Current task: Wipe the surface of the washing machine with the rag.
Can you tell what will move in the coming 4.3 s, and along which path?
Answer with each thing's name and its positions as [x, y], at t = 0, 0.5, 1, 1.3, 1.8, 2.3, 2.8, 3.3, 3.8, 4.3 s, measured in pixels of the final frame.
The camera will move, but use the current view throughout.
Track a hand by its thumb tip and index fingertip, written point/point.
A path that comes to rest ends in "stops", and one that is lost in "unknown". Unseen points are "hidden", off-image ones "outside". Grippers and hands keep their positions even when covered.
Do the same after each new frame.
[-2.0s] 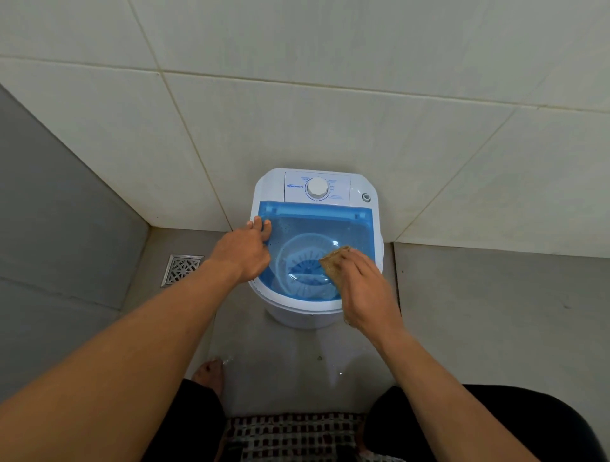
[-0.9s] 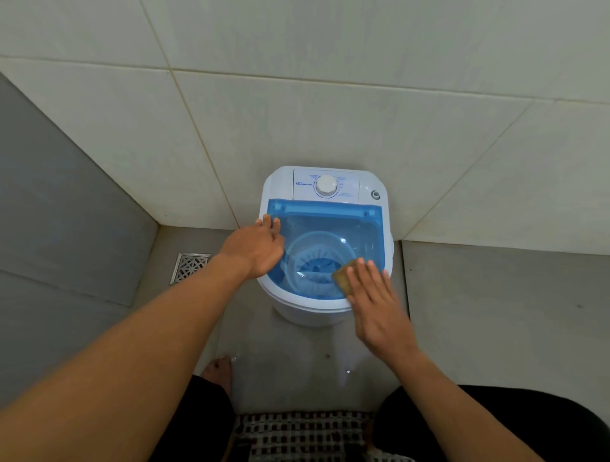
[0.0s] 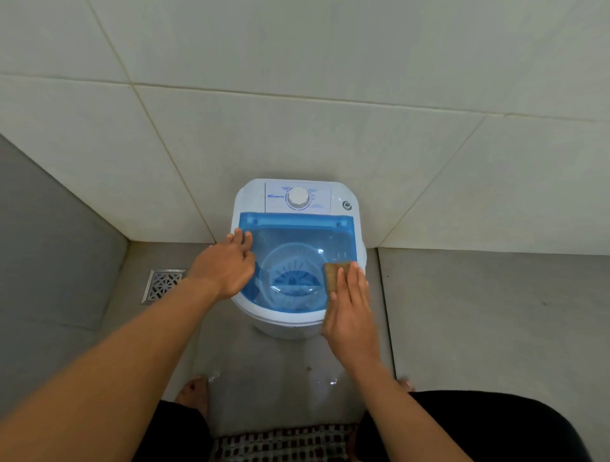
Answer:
brown rag: [335, 277] [354, 218] [352, 272] [330, 246] [312, 231] [276, 264] [266, 268] [266, 293] [261, 273] [288, 229]
left hand: [249, 248]/[248, 228] [250, 247]/[249, 228] [251, 247]/[250, 226] [249, 246]/[249, 225] [246, 242]/[247, 236] [245, 221]/[240, 243] [247, 215]/[243, 240] [250, 217]/[240, 246] [250, 212]/[243, 236] [248, 228]/[238, 252]
right hand: [334, 294]/[344, 268] [351, 248]/[358, 209] [349, 286]/[364, 262] [322, 257]/[319, 218] [318, 245]/[313, 218] [256, 280]/[246, 255] [228, 279]/[225, 269] [241, 320]/[235, 315] [230, 288]/[217, 265] [300, 254]/[293, 215]

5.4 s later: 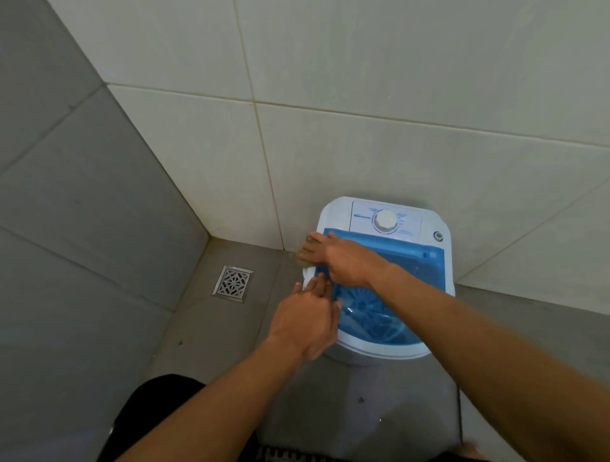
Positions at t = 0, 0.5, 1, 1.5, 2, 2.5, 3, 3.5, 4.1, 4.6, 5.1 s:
brown rag: [307, 257] [326, 253] [326, 214] [334, 252] [370, 248] [378, 252] [368, 286] [343, 307] [324, 301] [345, 320] [405, 277]
left hand: [337, 299]/[331, 276] [337, 297]/[329, 277] [335, 299]/[329, 277] [334, 298]/[329, 274] [337, 300]/[330, 276] [342, 273]/[333, 285] [351, 228]/[337, 253] [355, 225]/[340, 250] [355, 225]/[341, 251] [359, 236]/[333, 261] [349, 279]/[341, 250]
right hand: [330, 263]/[300, 251] [362, 270]/[324, 244] [345, 230]/[323, 200] [360, 274]/[329, 240] [379, 275]/[354, 236] [386, 284]/[381, 238] [347, 301]/[339, 264] [316, 330]/[300, 309] [338, 327]/[321, 287] [348, 355]/[328, 314] [416, 309]/[411, 267]

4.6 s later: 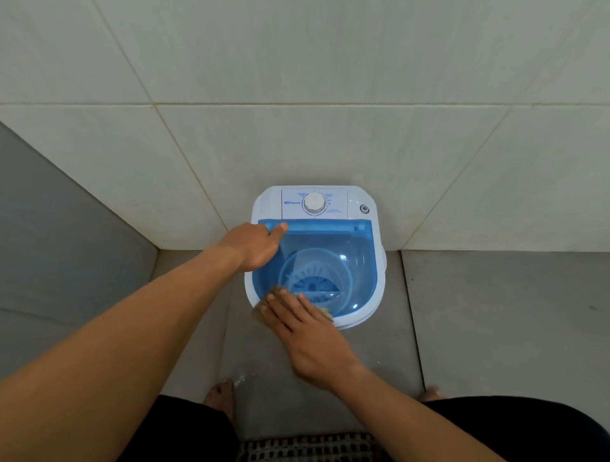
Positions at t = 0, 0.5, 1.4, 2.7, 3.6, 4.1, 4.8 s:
brown rag: [284, 305] [336, 254] [340, 263] [290, 312] [324, 229] [345, 220] [334, 251]
left hand: [285, 223]/[268, 251] [284, 265]/[274, 240] [280, 252]/[277, 237] [278, 244]/[270, 231] [278, 246]/[276, 236] [276, 244]/[273, 232] [272, 232]/[273, 250]
right hand: [292, 337]/[268, 303] [349, 280]/[340, 243] [340, 292]/[330, 249] [294, 341]/[270, 317] [324, 254]/[315, 212] [357, 256]/[342, 212] [331, 282]/[334, 239]

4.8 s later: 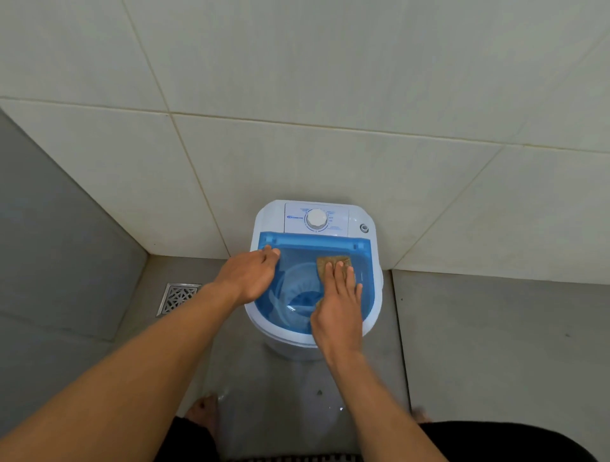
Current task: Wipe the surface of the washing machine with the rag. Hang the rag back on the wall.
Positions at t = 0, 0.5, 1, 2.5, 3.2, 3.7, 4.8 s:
brown rag: [334, 269] [287, 316] [321, 301] hidden hidden hidden hidden
left hand: [276, 247]/[273, 264] [278, 257]/[272, 250] [285, 296]/[289, 259] unknown
right hand: [329, 299]/[334, 257] [310, 353]/[286, 311] [336, 301]/[318, 282] unknown

